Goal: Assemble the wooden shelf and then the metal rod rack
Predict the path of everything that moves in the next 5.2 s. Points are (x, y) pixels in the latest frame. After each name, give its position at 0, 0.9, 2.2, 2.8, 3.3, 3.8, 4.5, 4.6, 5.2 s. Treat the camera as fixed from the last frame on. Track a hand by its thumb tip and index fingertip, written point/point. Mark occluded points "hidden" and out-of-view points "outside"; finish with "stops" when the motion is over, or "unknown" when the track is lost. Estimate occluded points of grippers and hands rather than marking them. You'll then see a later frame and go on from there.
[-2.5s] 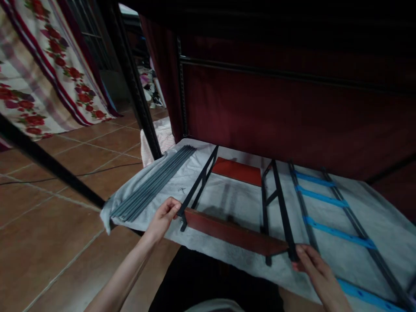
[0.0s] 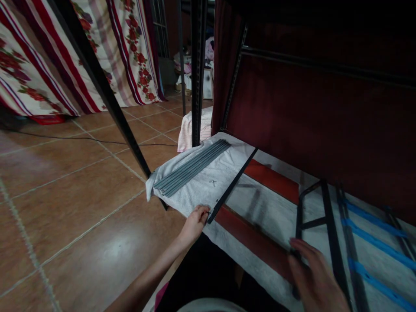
left hand: (208, 215)/(212, 214) (211, 223)/(218, 215) (215, 213)/(215, 213) stops
right hand: (296, 265)/(293, 246) (227, 212)/(218, 198) stops

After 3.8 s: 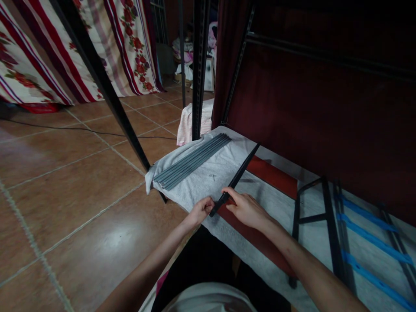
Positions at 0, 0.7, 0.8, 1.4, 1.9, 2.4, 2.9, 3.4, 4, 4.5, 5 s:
wooden shelf with black metal side frames: (272, 213) (272, 213) (272, 213) (272, 213) (273, 214) (272, 214) (272, 213) (272, 212) (270, 213) (270, 209) (262, 201)
right hand: (230, 206)/(221, 193) (231, 205)/(221, 193) (231, 206)/(221, 193) (230, 206)/(221, 194) (230, 205)/(221, 194) (230, 205)/(221, 193) (230, 205)/(221, 193) (228, 206)/(218, 193) (226, 207)/(218, 191) (228, 210)/(222, 189) (303, 277)/(291, 249)

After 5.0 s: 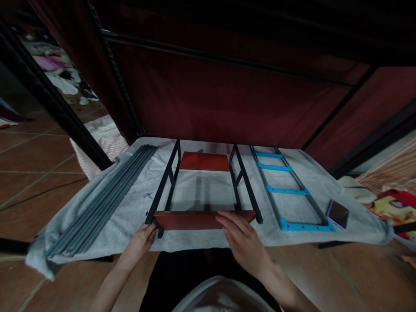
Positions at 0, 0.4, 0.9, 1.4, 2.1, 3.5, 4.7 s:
left hand: (156, 231)/(160, 229) (156, 230)/(160, 227) (146, 208)/(154, 210) (154, 201)/(162, 209) (154, 197)/(155, 202) (168, 170)/(166, 167) unknown
right hand: (229, 232)/(215, 219) (264, 214)/(259, 211) (262, 216)/(259, 215) (260, 216)/(259, 218) (264, 215)/(261, 214) (200, 155)/(199, 156) (201, 152)/(202, 152)

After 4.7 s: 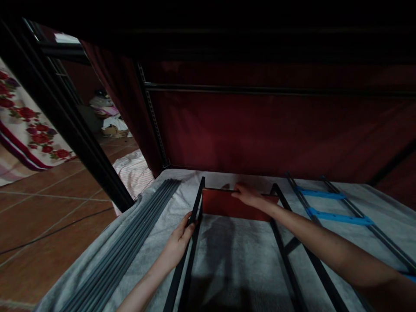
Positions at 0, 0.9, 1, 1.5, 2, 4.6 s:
wooden shelf with black metal side frames: (237, 251) (238, 249) (238, 248) (237, 247) (235, 242) (230, 234)
right hand: (233, 194)/(235, 194) (234, 197)/(232, 195) (234, 197)/(232, 194) (234, 196)/(233, 195) (222, 197)/(216, 187) (202, 201)/(201, 197)

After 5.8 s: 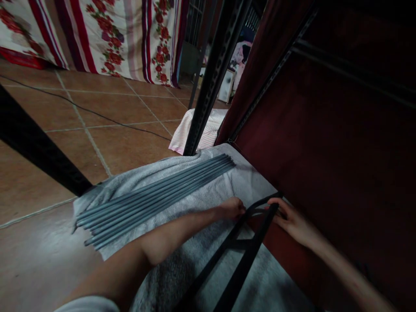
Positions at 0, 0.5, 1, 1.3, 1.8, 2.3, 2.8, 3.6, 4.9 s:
wooden shelf with black metal side frames: (276, 277) (278, 278) (278, 277) (279, 278) (277, 279) (276, 279) (276, 278) (274, 280) (276, 286)
right hand: (270, 214)/(267, 206) (270, 214)/(268, 206) (270, 214)/(268, 206) (270, 214)/(268, 206) (270, 214)/(267, 206) (270, 214)/(266, 205) (270, 214)/(267, 204) (269, 213)/(265, 204) (269, 214)/(269, 194)

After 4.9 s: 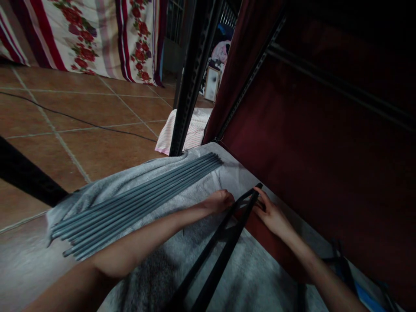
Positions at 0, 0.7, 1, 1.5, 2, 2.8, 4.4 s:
wooden shelf with black metal side frames: (260, 269) (257, 276) (257, 272) (262, 260) (261, 259) (260, 264) (262, 263)
small metal screw: hidden (183, 228) (188, 220) (247, 195) (247, 196) (249, 195) hidden
right hand: (253, 206)/(253, 188) (253, 205)/(253, 190) (255, 206)/(257, 190) (254, 204)/(257, 198) (253, 205)/(255, 200) (255, 205)/(254, 199) (256, 207)/(256, 204)

